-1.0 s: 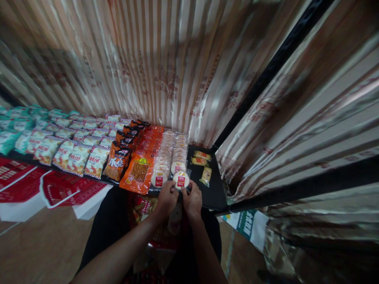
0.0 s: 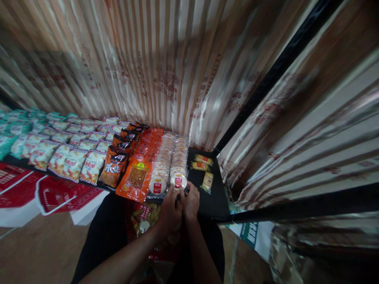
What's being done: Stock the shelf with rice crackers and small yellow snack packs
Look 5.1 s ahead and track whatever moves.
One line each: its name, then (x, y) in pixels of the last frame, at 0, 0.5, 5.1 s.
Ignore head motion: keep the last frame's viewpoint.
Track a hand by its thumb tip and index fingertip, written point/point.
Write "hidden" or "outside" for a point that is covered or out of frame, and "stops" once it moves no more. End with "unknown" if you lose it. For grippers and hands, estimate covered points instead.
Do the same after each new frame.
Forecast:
right hand: (183, 189)/(185, 184) (183, 187)/(185, 182) (154, 230)/(148, 227)

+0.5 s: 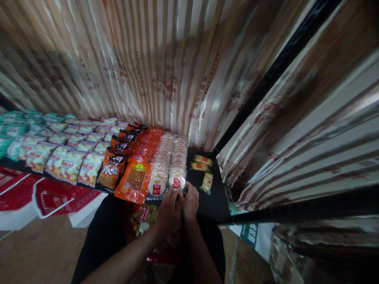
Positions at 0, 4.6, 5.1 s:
right hand: (183, 188)/(184, 183) (153, 232)/(148, 229) (161, 235)/(159, 233)

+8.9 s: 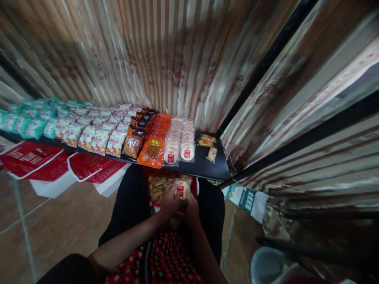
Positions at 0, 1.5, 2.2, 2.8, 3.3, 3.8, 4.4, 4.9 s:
round white rice cracker pack with red label: (181, 190) (187, 174) (189, 163) (189, 160) (189, 158) (188, 156) stops
left hand: (176, 195)/(180, 187) (180, 174)/(182, 169) (183, 166)/(184, 159) (185, 169)/(186, 160) (186, 169)/(190, 161) (186, 168)/(189, 159) (188, 169)/(189, 160) (191, 186)/(192, 177)

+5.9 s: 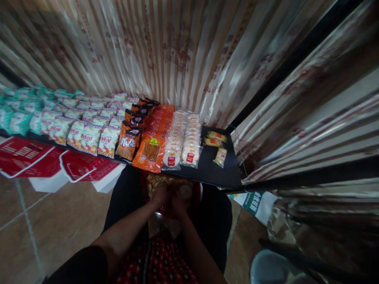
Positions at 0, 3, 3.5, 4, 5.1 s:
round white rice cracker pack with red label: hidden hidden (156, 182) (158, 187) (176, 194)
left hand: (167, 189)/(169, 186) (157, 182)/(155, 181) (154, 181)/(154, 180) (154, 185)/(154, 184) (171, 198)/(172, 191)

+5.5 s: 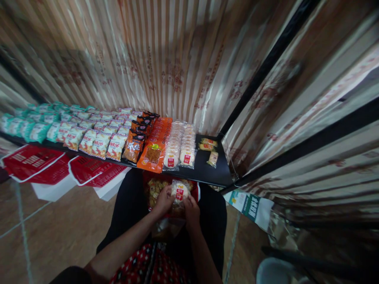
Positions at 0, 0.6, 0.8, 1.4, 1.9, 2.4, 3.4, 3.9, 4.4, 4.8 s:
round white rice cracker pack with red label: (179, 192) (186, 181) (188, 178) (188, 172) (188, 170) (188, 168) (188, 167) stops
left hand: (174, 197)/(174, 189) (179, 182)/(180, 176) (180, 179)/(180, 171) (179, 175)/(182, 169) (181, 174)/(183, 167) (182, 175)/(185, 168) (184, 177)/(187, 169) (180, 176)/(184, 170) (171, 164)/(170, 154) (171, 165)/(173, 153)
right hand: (183, 197)/(184, 193) (193, 183)/(193, 181) (194, 179)/(195, 177) (194, 173)/(195, 171) (193, 170)/(195, 168) (193, 168)/(195, 167) (194, 167)/(197, 163) (188, 163)/(193, 156) (187, 160)/(192, 152) (186, 160)/(190, 152)

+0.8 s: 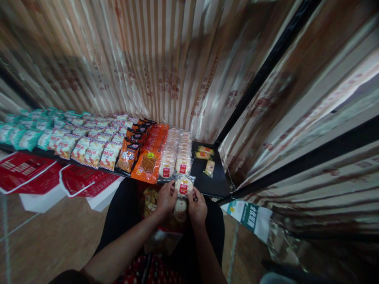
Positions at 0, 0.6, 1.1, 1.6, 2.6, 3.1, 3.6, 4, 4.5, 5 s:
round white rice cracker pack with red label: (184, 187) (184, 181) (185, 178) (184, 177) (184, 176) stops
left hand: (175, 190)/(175, 182) (174, 186)/(177, 179) (176, 185)/(179, 177) (177, 186)/(180, 178) (180, 187)/(182, 179) (176, 187)/(180, 180) (166, 174)/(165, 163) (167, 175)/(168, 163) (167, 174)/(169, 163) (169, 193)/(174, 184)
right hand: (190, 191)/(191, 187) (190, 184)/(190, 181) (189, 181)/(191, 177) (188, 178)/(190, 176) (189, 177)/(193, 173) (183, 173)/(189, 166) (182, 170)/(187, 161) (181, 170)/(186, 161) (181, 170)/(185, 161) (184, 184)/(189, 173)

